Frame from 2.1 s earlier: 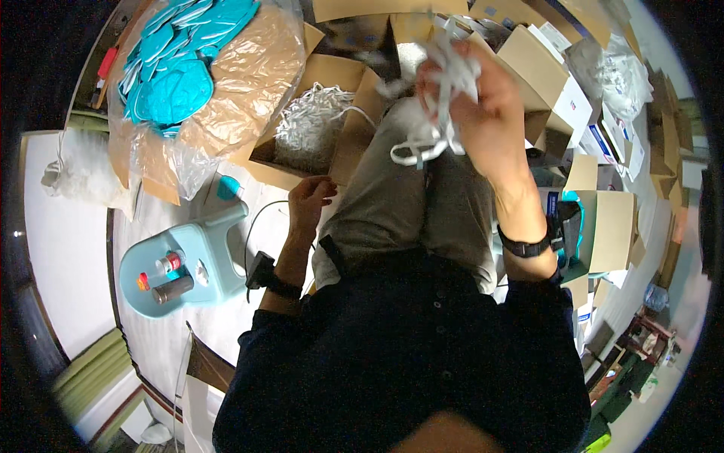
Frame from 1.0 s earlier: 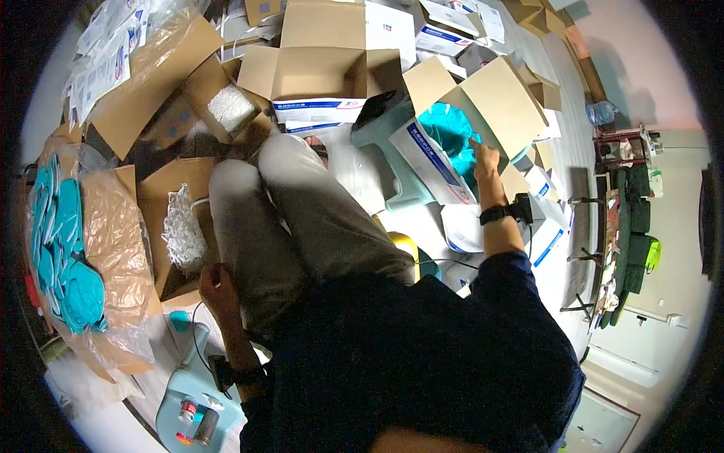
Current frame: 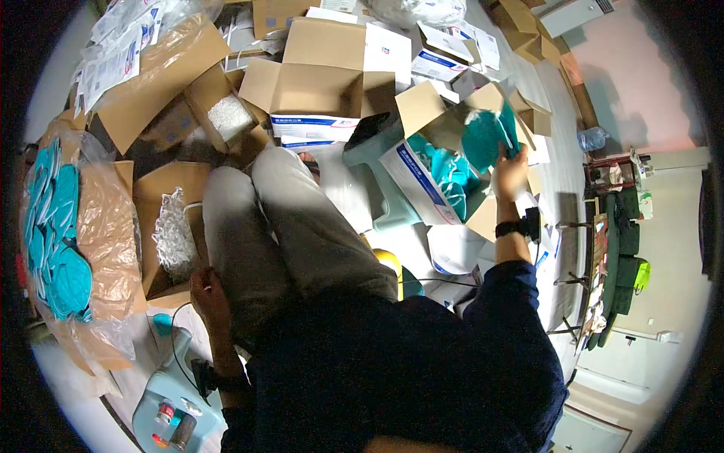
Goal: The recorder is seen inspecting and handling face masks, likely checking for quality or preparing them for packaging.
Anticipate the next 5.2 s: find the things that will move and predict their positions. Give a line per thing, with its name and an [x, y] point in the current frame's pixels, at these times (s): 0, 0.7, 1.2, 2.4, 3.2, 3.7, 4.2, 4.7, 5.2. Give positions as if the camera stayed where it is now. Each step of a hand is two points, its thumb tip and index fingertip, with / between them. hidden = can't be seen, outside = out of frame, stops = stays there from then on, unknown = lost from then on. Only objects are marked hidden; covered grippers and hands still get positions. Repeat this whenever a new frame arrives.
teal face mask: [486, 138] [283, 214] [280, 268] [234, 259] [229, 273] [265, 295] [222, 315] [175, 313] [256, 330]
teal face mask: hidden hidden hidden [255, 310] [255, 310] [255, 310] [255, 310] [255, 310] [242, 288]
left hand: [211, 274]/[209, 270] [265, 237]/[241, 210] [256, 251]/[248, 243] [201, 256]/[206, 257] [196, 268]/[191, 264] [238, 279]/[237, 270] [187, 289]/[192, 282] [141, 290]/[153, 284] [245, 274]/[242, 273]
right hand: [505, 143]/[513, 147] [311, 226]/[308, 218] [308, 234]/[299, 226] [302, 255]/[290, 244] [309, 275]/[302, 280] [277, 276]/[259, 276] [263, 283]/[245, 274] [308, 298]/[308, 297] [279, 265]/[271, 256]

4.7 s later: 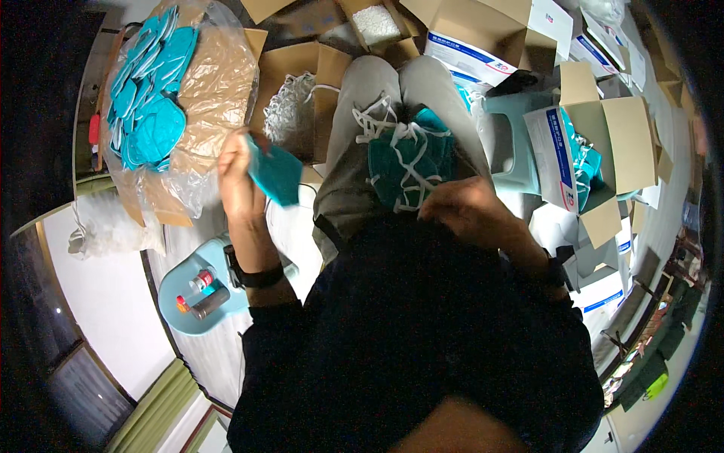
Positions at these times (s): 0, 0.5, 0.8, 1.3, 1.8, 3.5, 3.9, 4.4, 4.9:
teal face mask: [275, 173] [357, 221] [341, 226] [378, 241] [369, 226] [270, 230] [330, 202] [340, 210] [351, 221]
teal face mask: [405, 170] [385, 160] [366, 147] [384, 140] [361, 129] [291, 169] [333, 182] [349, 191] [369, 204]
teal face mask: hidden hidden hidden hidden hidden [420, 152] [418, 149] [426, 144] [401, 134]
left hand: [246, 139]/[263, 137] [372, 159]/[368, 158] [354, 150]/[351, 149] [379, 159]/[373, 157] [350, 146]/[341, 133] [267, 166]/[269, 162] [324, 145]/[336, 155] [423, 166]/[411, 151] [361, 143]/[364, 136]
right hand: [431, 208]/[432, 207] [416, 162]/[411, 149] [410, 156]/[414, 145] [393, 166]/[395, 164] [391, 171]/[395, 162] [439, 220]/[435, 220] [446, 114]/[451, 113] [452, 108]/[447, 100] [428, 126]/[429, 113]

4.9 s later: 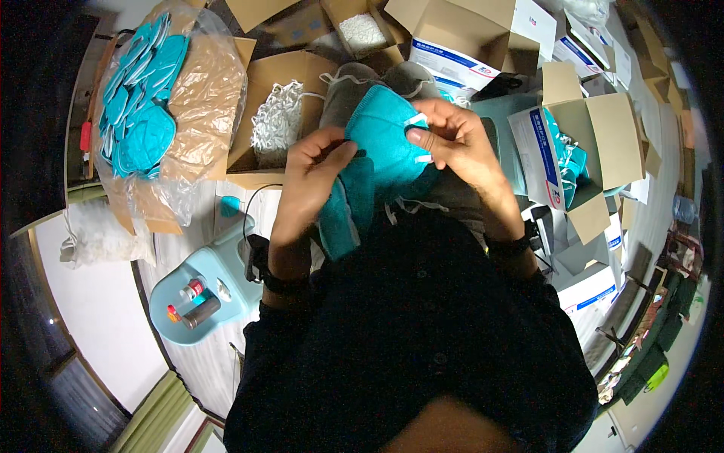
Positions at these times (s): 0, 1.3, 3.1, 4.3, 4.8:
teal face mask: [339, 221] [347, 218] [322, 228] [273, 203] hidden
teal face mask: [355, 198] [355, 196] [331, 206] [276, 190] hidden
teal face mask: [387, 136] [411, 116] [308, 130] [265, 152] [336, 208]
left hand: [349, 145]/[352, 139] [351, 150]/[353, 149] [305, 156]/[314, 156] [228, 147]/[252, 148] [342, 151]/[340, 150]
right hand: [413, 127]/[414, 115] [394, 141]/[389, 138] [368, 161]/[360, 145] [415, 176]/[418, 158] [446, 133]/[450, 127]

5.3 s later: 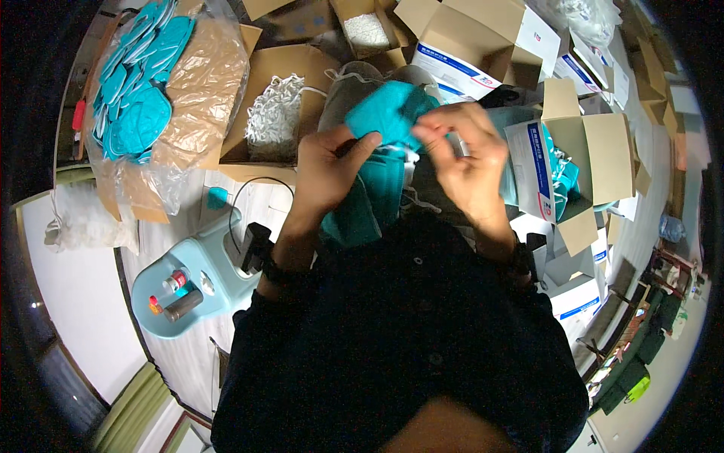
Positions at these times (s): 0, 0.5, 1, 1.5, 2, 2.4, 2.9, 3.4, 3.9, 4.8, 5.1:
teal face mask: [368, 202] [370, 211] [370, 217] [376, 215] [325, 223] [348, 218] [375, 213] [353, 210] [350, 205] [272, 186] hidden
teal face mask: [390, 114] [381, 124] [364, 134] [367, 128] [343, 119] [378, 130] [376, 140] [337, 129] [338, 122] [273, 127] [297, 192]
teal face mask: [430, 109] [430, 109] [430, 109] [430, 109] [430, 109] [430, 109] [430, 109] [430, 109] [430, 109] [430, 109] [413, 115]
left hand: [380, 140]/[372, 141] [383, 153]/[382, 143] [349, 162]/[343, 158] [358, 166]/[350, 155] [319, 149]/[327, 156] [350, 153]/[347, 152] [358, 166]/[356, 168] [328, 152]/[336, 156] [332, 149]/[330, 141] [236, 150]/[244, 142] [268, 134]/[279, 157]
right hand: [420, 132]/[429, 123] [396, 146]/[399, 147] [457, 112]/[451, 109] [418, 130]/[415, 131] [414, 136]/[409, 114] [398, 139]/[393, 142] [424, 124]/[419, 124] [366, 163]/[357, 148] [380, 171]/[373, 159] [404, 176]/[405, 157] [439, 117]/[446, 115]

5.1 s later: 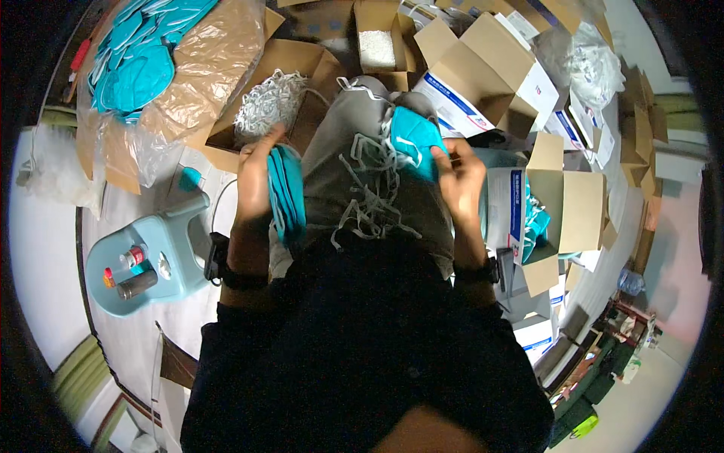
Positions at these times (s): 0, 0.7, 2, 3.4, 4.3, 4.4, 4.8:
teal face mask: [287, 193] [374, 206] [362, 222] [355, 232] [368, 209] [358, 206] [302, 176]
teal face mask: [416, 142] [380, 114] [363, 141] [427, 143] [414, 123] [403, 122] [335, 87]
left hand: [272, 126]/[277, 152] [369, 138]/[368, 139] [346, 161]/[333, 184] [378, 165]/[365, 160] [360, 140]/[342, 162] [343, 135]/[331, 155] [294, 110]/[298, 116]
right hand: [436, 148]/[443, 147] [421, 143]/[431, 136] [448, 139]/[449, 140] [416, 133]/[419, 122] [382, 151]/[379, 149] [388, 159]/[387, 162] [399, 188]/[402, 156]

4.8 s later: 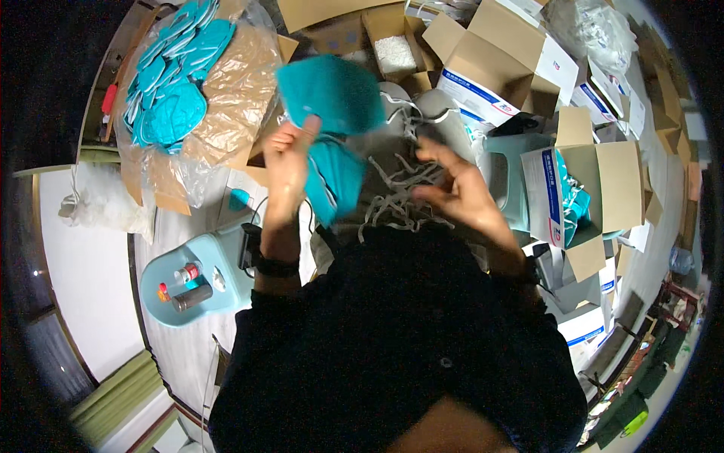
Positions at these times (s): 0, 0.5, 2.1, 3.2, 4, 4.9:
teal face mask: [330, 95] [331, 115] [184, 92] [165, 113] stops
bunch of loose white elastic straps: [409, 113] [409, 113] [409, 113] [414, 108] [464, 130] [432, 120]
left hand: [318, 121]/[322, 126] [294, 97]/[332, 100] [192, 105]/[187, 102] [407, 84]/[415, 104] [462, 130]/[459, 130] [426, 128]/[444, 108]
right hand: [423, 180]/[423, 150] [366, 153]/[367, 131] [456, 144]/[456, 136] [449, 128]/[451, 128] [488, 99]/[482, 110] [442, 124]/[452, 120]

